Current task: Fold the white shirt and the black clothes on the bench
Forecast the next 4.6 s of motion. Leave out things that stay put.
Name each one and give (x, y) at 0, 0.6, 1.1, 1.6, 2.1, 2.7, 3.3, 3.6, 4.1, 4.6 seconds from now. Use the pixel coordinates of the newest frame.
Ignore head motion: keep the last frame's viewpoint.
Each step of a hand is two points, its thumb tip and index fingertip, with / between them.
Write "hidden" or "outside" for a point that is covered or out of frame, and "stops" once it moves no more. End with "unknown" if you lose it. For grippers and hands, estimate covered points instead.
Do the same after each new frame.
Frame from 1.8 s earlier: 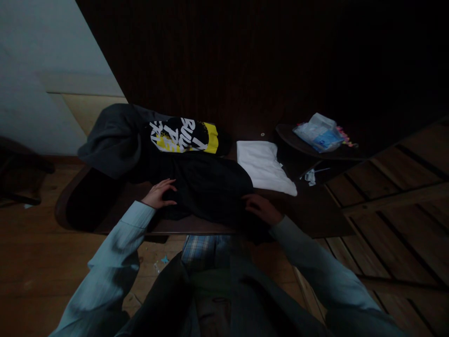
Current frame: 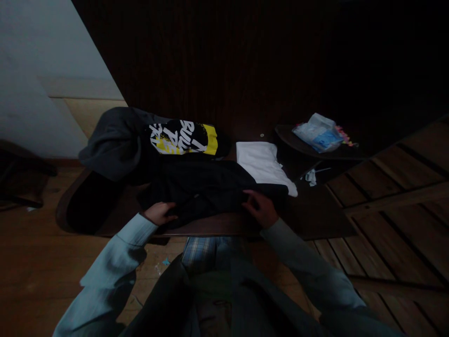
plain black shirt: (212, 193) (216, 197) (223, 210) (217, 222) (214, 213) (222, 213) (221, 207) (217, 202) (217, 206) (208, 213)
left hand: (176, 218)/(176, 213) (197, 187)/(197, 178) (204, 219)/(195, 218) (216, 193)/(227, 185) (207, 167)/(208, 169) (190, 192)/(187, 186) (179, 175)/(176, 179) (165, 163)/(161, 157) (201, 198)/(199, 183) (195, 200)/(188, 191)
right hand: (243, 203)/(242, 191) (254, 200)/(247, 202) (256, 179)/(259, 168) (225, 197)/(218, 188) (239, 227)/(235, 214) (271, 182)/(269, 180) (257, 173)/(257, 170) (260, 158)/(260, 152) (232, 193)/(227, 183) (214, 211)/(216, 191)

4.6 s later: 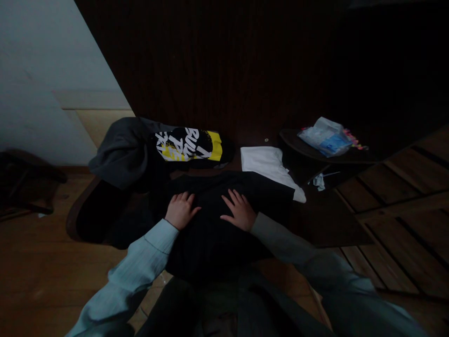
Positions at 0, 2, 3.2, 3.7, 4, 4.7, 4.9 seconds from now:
plain black shirt: (214, 220) (206, 219) (205, 224) stops
right hand: (220, 218)/(222, 197) (220, 200)/(217, 190) (200, 209)/(204, 207) (203, 204)/(211, 200) (205, 203)/(209, 198) (205, 204)/(207, 200) (204, 206)/(207, 201)

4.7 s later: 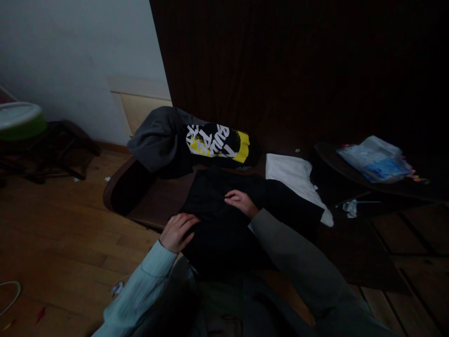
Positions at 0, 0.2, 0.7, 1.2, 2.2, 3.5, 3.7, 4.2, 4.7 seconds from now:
plain black shirt: (222, 223) (222, 223) (220, 222) (218, 221) (221, 215) (233, 218) (231, 217) (227, 218) (224, 218)
left hand: (192, 230)/(196, 226) (191, 232)/(194, 236) (171, 218)/(175, 215) (165, 221)/(167, 217) (198, 192)/(197, 180) (216, 191)/(216, 180) (216, 191)/(216, 180) (216, 191)/(217, 181) (209, 193)/(213, 186)
right hand: (224, 203)/(226, 199) (223, 204)/(225, 200) (225, 206)/(226, 201) (225, 212)/(222, 211) (233, 215)/(231, 200) (303, 197)/(305, 193) (278, 193)/(275, 176) (253, 227)/(249, 210) (260, 220)/(256, 205)

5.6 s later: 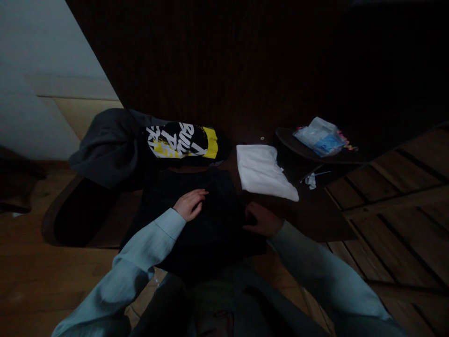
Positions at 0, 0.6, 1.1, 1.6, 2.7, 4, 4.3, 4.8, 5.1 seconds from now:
plain black shirt: (201, 221) (202, 221) (201, 220) (198, 219) (204, 222) (209, 215) (209, 216) (205, 221) (206, 222)
right hand: (245, 223)/(247, 218) (212, 183)/(215, 178) (222, 169)/(224, 168) (232, 223)/(227, 208) (237, 188)/(239, 183) (223, 218)/(217, 199) (208, 203)/(204, 195) (195, 204)/(188, 201) (196, 204)/(188, 202)

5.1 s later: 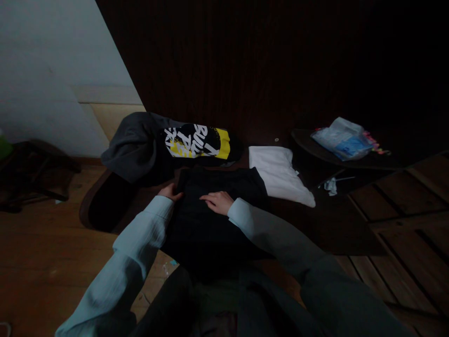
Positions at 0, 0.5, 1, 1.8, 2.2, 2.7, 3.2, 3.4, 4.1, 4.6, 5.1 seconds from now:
plain black shirt: (216, 220) (221, 221) (220, 222) (217, 220) (224, 220) (224, 220) (223, 221) (224, 222) (228, 221) (230, 216) (227, 213)
left hand: (182, 194)/(178, 191) (198, 199)/(198, 194) (189, 214)/(182, 208) (172, 223)/(165, 224) (207, 253)/(204, 237) (206, 216)/(208, 201) (205, 204)/(207, 195) (210, 200)/(205, 195) (216, 197)/(215, 199) (221, 232)/(214, 227) (198, 256)/(199, 254)
right hand: (207, 202)/(200, 199) (207, 199)/(203, 189) (206, 200)/(198, 191) (201, 211)/(197, 188) (204, 190)/(203, 182) (206, 190)/(204, 182) (210, 194)/(207, 185) (214, 196)/(208, 192) (219, 196)/(217, 198) (215, 192)/(209, 186) (214, 187)/(209, 180)

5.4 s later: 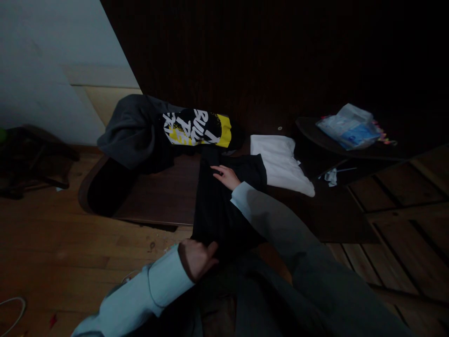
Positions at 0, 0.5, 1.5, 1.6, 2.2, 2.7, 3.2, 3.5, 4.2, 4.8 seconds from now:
left hand: (211, 255)/(207, 249) (217, 217)/(215, 197) (214, 222)/(225, 214) (212, 217)/(219, 202) (197, 212)/(193, 206) (188, 211)/(186, 212) (214, 171)/(220, 161) (223, 178)/(222, 164) (219, 183)/(222, 177) (215, 184)/(226, 181)
right hand: (214, 175)/(209, 168) (215, 174)/(211, 163) (216, 173)/(211, 167) (216, 173)/(211, 167) (218, 173)/(214, 163) (217, 173)/(213, 163) (221, 170)/(219, 159) (224, 168)/(221, 163) (254, 171)/(258, 174) (237, 168)/(238, 164)

